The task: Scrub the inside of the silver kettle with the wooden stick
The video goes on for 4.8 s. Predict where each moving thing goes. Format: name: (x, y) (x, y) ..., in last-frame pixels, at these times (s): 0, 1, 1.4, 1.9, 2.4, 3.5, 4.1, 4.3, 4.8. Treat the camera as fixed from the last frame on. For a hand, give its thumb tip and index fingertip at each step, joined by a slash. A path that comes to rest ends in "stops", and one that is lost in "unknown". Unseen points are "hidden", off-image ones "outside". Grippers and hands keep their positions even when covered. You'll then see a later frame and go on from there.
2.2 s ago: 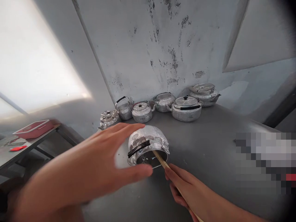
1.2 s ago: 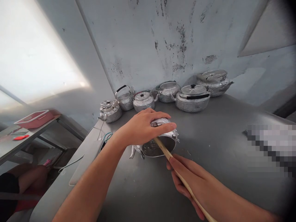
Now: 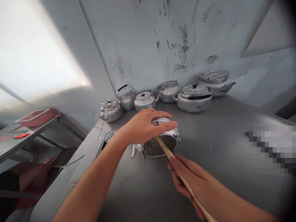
right hand: (170, 157)/(170, 175) (170, 155)/(172, 174) (171, 158)/(171, 176) (171, 157)/(175, 177) (170, 160)/(175, 181) (171, 157)/(176, 180) (172, 158)/(171, 176) (172, 156)/(171, 175) (171, 156)/(171, 173)

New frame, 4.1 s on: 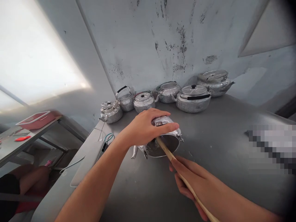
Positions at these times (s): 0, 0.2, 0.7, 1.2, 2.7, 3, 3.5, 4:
hammer with wooden handle: (177, 165) (177, 163) (178, 162) (178, 163) (178, 168) (176, 170) stops
left hand: (181, 124)/(173, 115) (180, 124)/(173, 115) (180, 123)/(172, 115) (178, 122)/(171, 115) (178, 120)/(170, 114) (175, 121)/(168, 111) (178, 124)/(171, 114) (176, 121)/(170, 113)
right hand: (172, 158)/(172, 177) (172, 157)/(172, 175) (171, 156)/(172, 173) (171, 154)/(169, 171) (167, 156)/(172, 174) (169, 177)/(162, 163) (165, 170)/(167, 181) (170, 169)/(172, 185)

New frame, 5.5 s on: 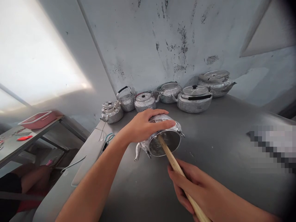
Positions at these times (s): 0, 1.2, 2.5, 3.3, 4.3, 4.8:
hammer with wooden handle: (178, 169) hidden (183, 164) hidden (181, 162) (180, 163)
left hand: (176, 122)/(170, 114) (183, 133)/(175, 118) (180, 129)/(174, 117) (181, 127)/(173, 116) stops

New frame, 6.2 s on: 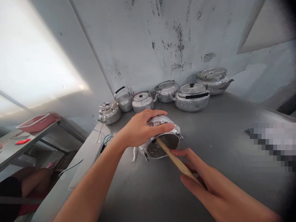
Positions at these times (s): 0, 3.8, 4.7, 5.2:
dented silver kettle with black handle: (161, 136) hidden (145, 126) (145, 119)
hammer with wooden handle: (179, 165) (193, 173) (205, 141) (203, 142)
right hand: (177, 170)/(168, 154) (185, 154)/(215, 169) (196, 143)/(221, 154) (193, 144)/(218, 154)

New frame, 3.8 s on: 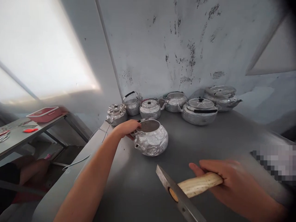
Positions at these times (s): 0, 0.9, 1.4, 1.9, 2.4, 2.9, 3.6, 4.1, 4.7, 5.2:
dented silver kettle with black handle: hidden (155, 134) (155, 127) (159, 134) (157, 131) (158, 135) (170, 145) (164, 144) (166, 139) (167, 142)
hammer with wooden handle: (197, 186) (211, 157) (208, 157) (202, 159) (192, 162) (186, 161) (185, 175) (182, 176) (186, 172) (184, 174)
right hand: (190, 166)/(218, 186) (201, 158)/(226, 172) (199, 158)/(222, 171) (196, 162)/(220, 174) (190, 166)/(213, 179) (191, 172)/(193, 178) (180, 170)/(186, 195) (175, 172)/(181, 197) (183, 167)/(183, 188) (180, 167)/(179, 187)

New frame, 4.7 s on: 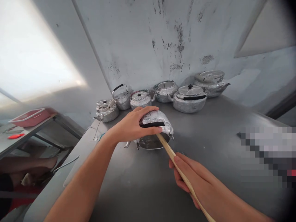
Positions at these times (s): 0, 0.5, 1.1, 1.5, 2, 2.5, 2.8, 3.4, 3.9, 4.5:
hammer with wooden handle: (175, 160) (174, 162) (173, 163) (173, 163) (172, 164) stops
left hand: (163, 128)/(159, 108) (164, 132)/(161, 111) stops
right hand: (173, 155)/(173, 176) (170, 156)/(170, 176) (168, 157)/(166, 174) (168, 154)/(167, 171) (168, 156)/(167, 173) (168, 160)/(173, 180) (167, 159)/(170, 178) (167, 161)/(165, 174) stops

